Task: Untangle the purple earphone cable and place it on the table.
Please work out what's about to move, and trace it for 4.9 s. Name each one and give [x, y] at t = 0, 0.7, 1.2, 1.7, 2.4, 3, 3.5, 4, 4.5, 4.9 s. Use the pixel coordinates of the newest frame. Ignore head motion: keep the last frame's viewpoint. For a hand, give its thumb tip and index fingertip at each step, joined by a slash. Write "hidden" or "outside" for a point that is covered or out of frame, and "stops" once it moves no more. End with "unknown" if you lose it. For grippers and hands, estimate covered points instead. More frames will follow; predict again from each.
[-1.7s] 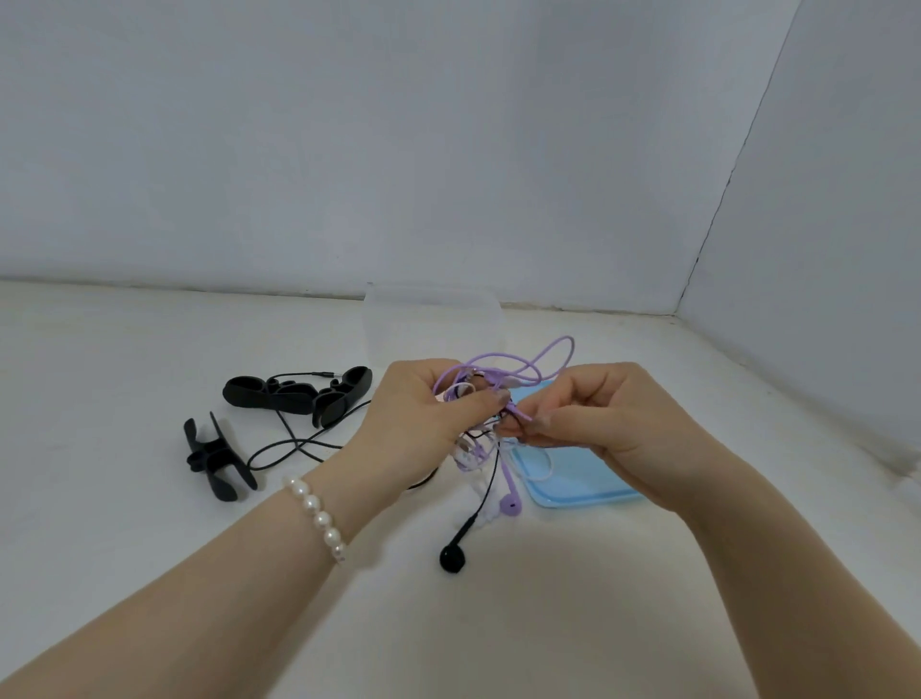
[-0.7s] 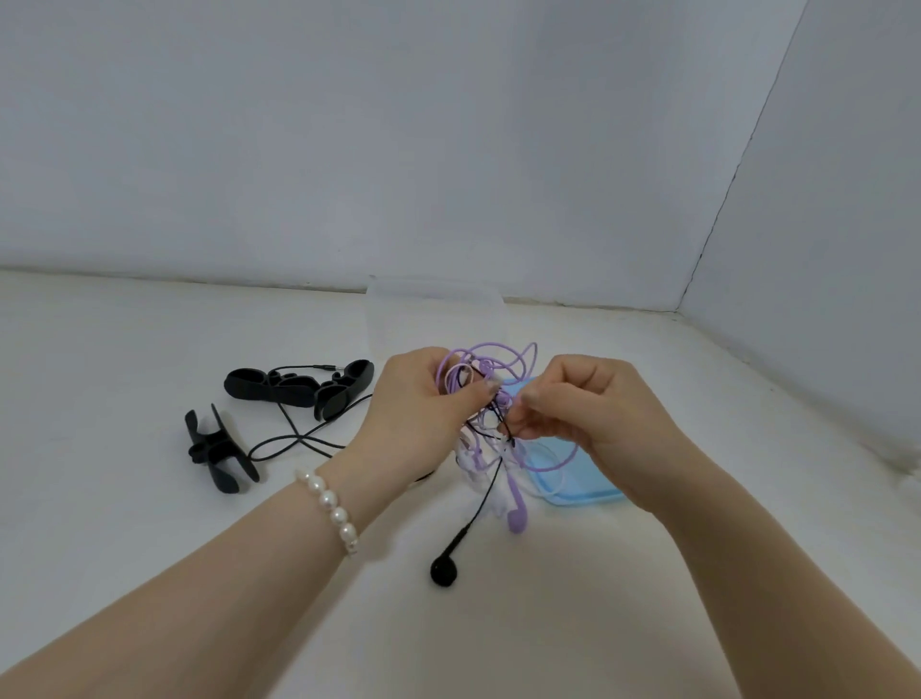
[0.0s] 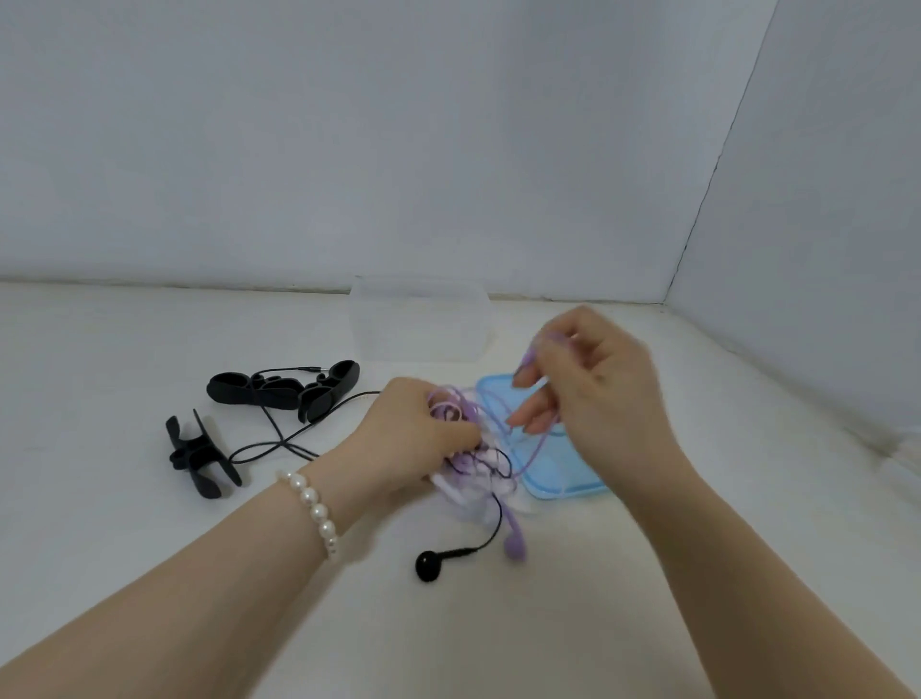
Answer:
tangled bundle of purple, white and black earphones: [472, 444] [454, 383] [450, 380] [462, 384] [458, 402] [475, 410] [466, 398] [467, 402] [476, 410] [466, 395]
left hand: [474, 428]/[461, 436] [456, 357]/[467, 375] [467, 375]/[472, 349] [486, 394]/[496, 372] [463, 404]/[498, 370] [509, 401]/[509, 379] [491, 386]/[500, 379] [492, 398]/[507, 396] [498, 404]/[516, 388] [479, 382]/[495, 377]
right hand: [541, 347]/[534, 361] [647, 324]/[665, 337] [598, 437]/[563, 472] [514, 408]/[499, 461] [530, 351]/[537, 395] [500, 410]/[507, 413] [515, 388]/[507, 388] [507, 399]/[507, 411] [545, 427]/[522, 397] [506, 389]/[531, 364]

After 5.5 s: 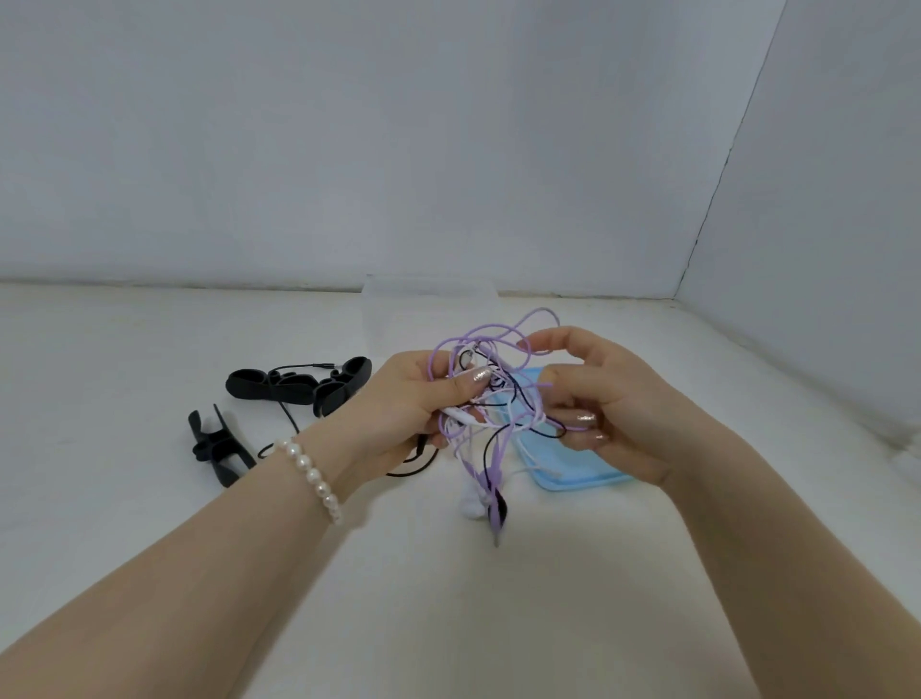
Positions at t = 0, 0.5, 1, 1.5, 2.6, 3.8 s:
tangled bundle of purple, white and black earphones: [489, 395] [482, 384] [499, 385] [480, 386] [497, 406] [494, 442]
left hand: [490, 377]/[486, 392] [480, 361]/[483, 372] [493, 362]/[504, 376] [476, 350]/[491, 363] [500, 355]/[506, 368] [496, 389]/[495, 400]
right hand: [542, 397]/[526, 355] [576, 352]/[584, 337] [582, 352]/[581, 364] [550, 420]/[559, 406] [528, 387]/[538, 393] [500, 390]/[499, 389]

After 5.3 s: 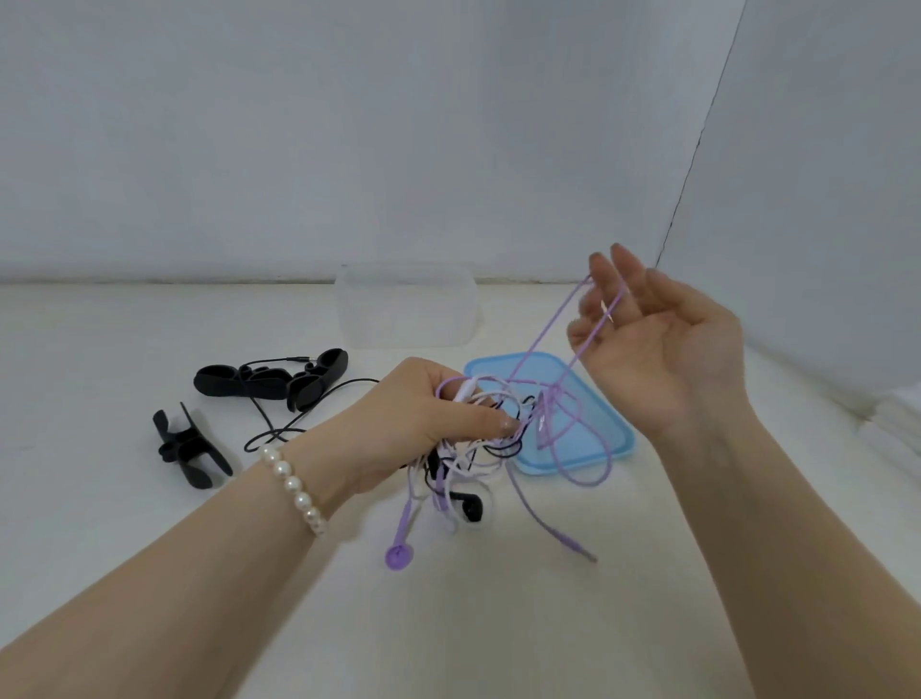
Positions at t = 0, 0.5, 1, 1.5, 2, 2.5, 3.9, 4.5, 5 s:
tangled bundle of purple, white and black earphones: [482, 435] [467, 450] [490, 438] [485, 420] [485, 442] [482, 438] [453, 396] [449, 384] [455, 408]
left hand: [526, 440]/[481, 434] [501, 464]/[487, 453] [532, 451]/[491, 451] [507, 446]/[490, 432] [480, 425]/[491, 435] [480, 398]/[481, 415] [489, 360]/[476, 378] [469, 339]/[450, 373] [481, 378]/[495, 376]
right hand: [634, 272]/[612, 249] [489, 422]/[452, 404] [553, 327]/[568, 346] [548, 365]/[549, 325] [487, 400]/[498, 398] [597, 298]/[598, 314] [548, 307]/[561, 344] [543, 295]/[537, 329] [539, 297]/[547, 357]

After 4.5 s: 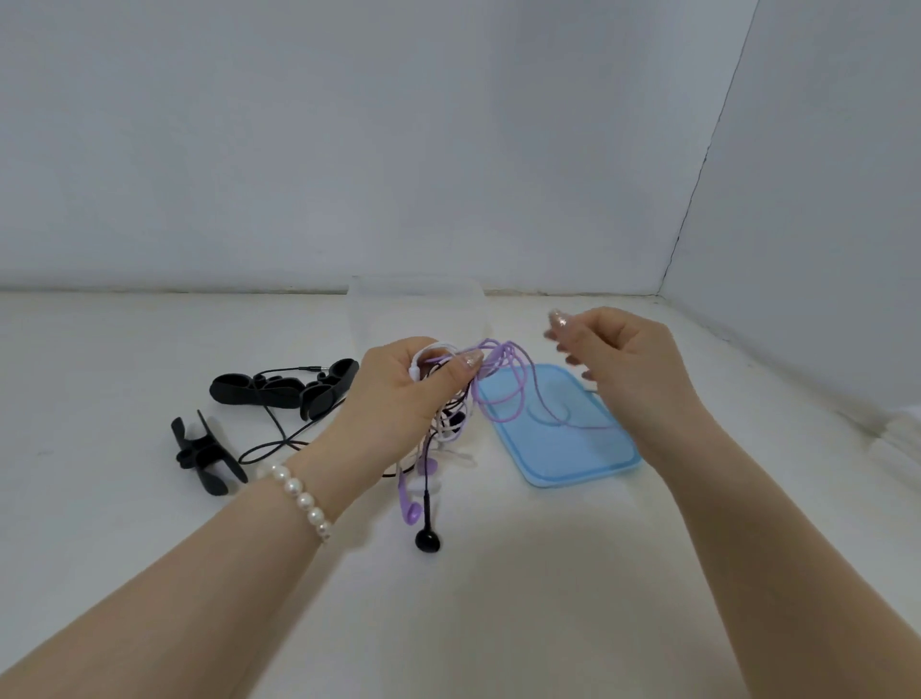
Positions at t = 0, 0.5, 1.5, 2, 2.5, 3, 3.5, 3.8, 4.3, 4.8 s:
tangled bundle of purple, white and black earphones: [458, 395] [463, 418] [479, 430] [473, 403] [474, 420] [471, 418] [471, 416] [454, 392] [442, 388] [462, 413]
left hand: [477, 350]/[459, 384] [489, 389]/[503, 387] [512, 383]/[513, 383] [456, 341]/[468, 355] [499, 390]/[511, 375] [497, 368]/[501, 376] [494, 386]/[501, 366] [461, 345]/[478, 345] [448, 339]/[462, 324] [481, 371]/[496, 354]
right hand: [550, 309]/[544, 341] [546, 310]/[554, 368] [521, 346]/[548, 380] [562, 318]/[526, 366] [521, 354]/[498, 366] [571, 351]/[579, 371] [523, 368]/[527, 395] [539, 397]/[565, 409] [551, 328]/[552, 398] [496, 369]/[507, 393]

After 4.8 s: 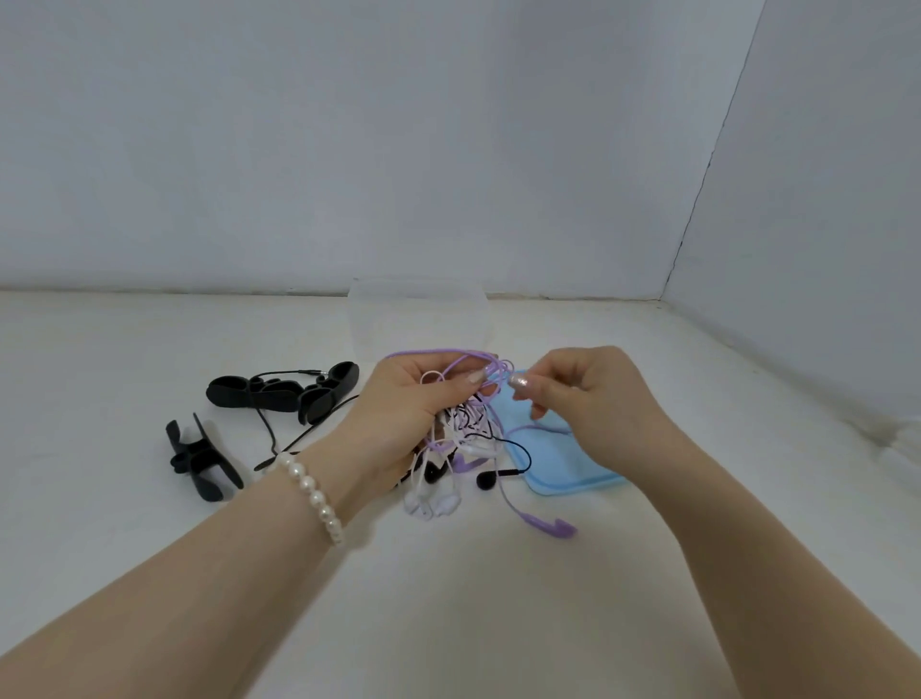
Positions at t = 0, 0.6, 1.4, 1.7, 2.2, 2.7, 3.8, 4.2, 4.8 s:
tangled bundle of purple, white and black earphones: [468, 421] [442, 391] [473, 429] [489, 439] [481, 432] [475, 473] [456, 441] [465, 436] [462, 417]
left hand: [488, 378]/[504, 361] [443, 341]/[461, 318] [494, 381]/[519, 374] [519, 386]/[515, 399] [486, 361]/[483, 372] [537, 446]/[511, 441] [449, 324]/[497, 359] [468, 451]/[478, 372] [481, 359]/[463, 402]
right hand: [504, 375]/[515, 400] [638, 384]/[632, 393] [513, 383]/[526, 399] [535, 377]/[547, 387] [536, 387]/[533, 403] [553, 387]/[578, 408] [474, 435]/[490, 435] [587, 316]/[602, 351] [697, 296]/[691, 313]

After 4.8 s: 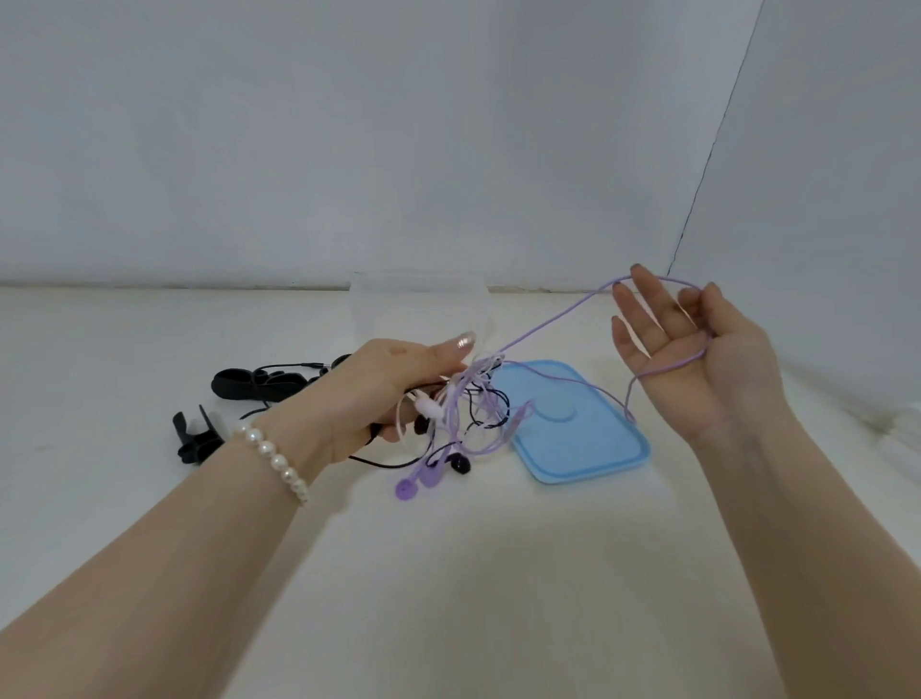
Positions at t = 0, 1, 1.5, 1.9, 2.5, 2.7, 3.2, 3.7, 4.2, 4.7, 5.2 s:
tangled bundle of purple, white and black earphones: [463, 406] [490, 399] [457, 396] [454, 394] [456, 436] [466, 446] [433, 407] [457, 435] [437, 391] [457, 424] [436, 399]
left hand: [482, 348]/[465, 392] [477, 378]/[466, 390] [438, 361]/[428, 376] [429, 365]/[424, 378] [463, 377]/[460, 395] [480, 392]/[487, 406] [428, 354]/[434, 376] [460, 369]/[468, 387] [416, 346]/[429, 367] [453, 361]/[468, 376] [406, 331]/[422, 358]
right hand: [696, 285]/[689, 302] [526, 326]/[535, 320] [650, 282]/[646, 301] [690, 272]/[691, 250] [574, 344]/[549, 300] [487, 374]/[470, 355] [695, 337]/[695, 336] [472, 387]/[479, 387] [686, 350]/[684, 347] [491, 384]/[482, 388] [600, 350]/[586, 353]

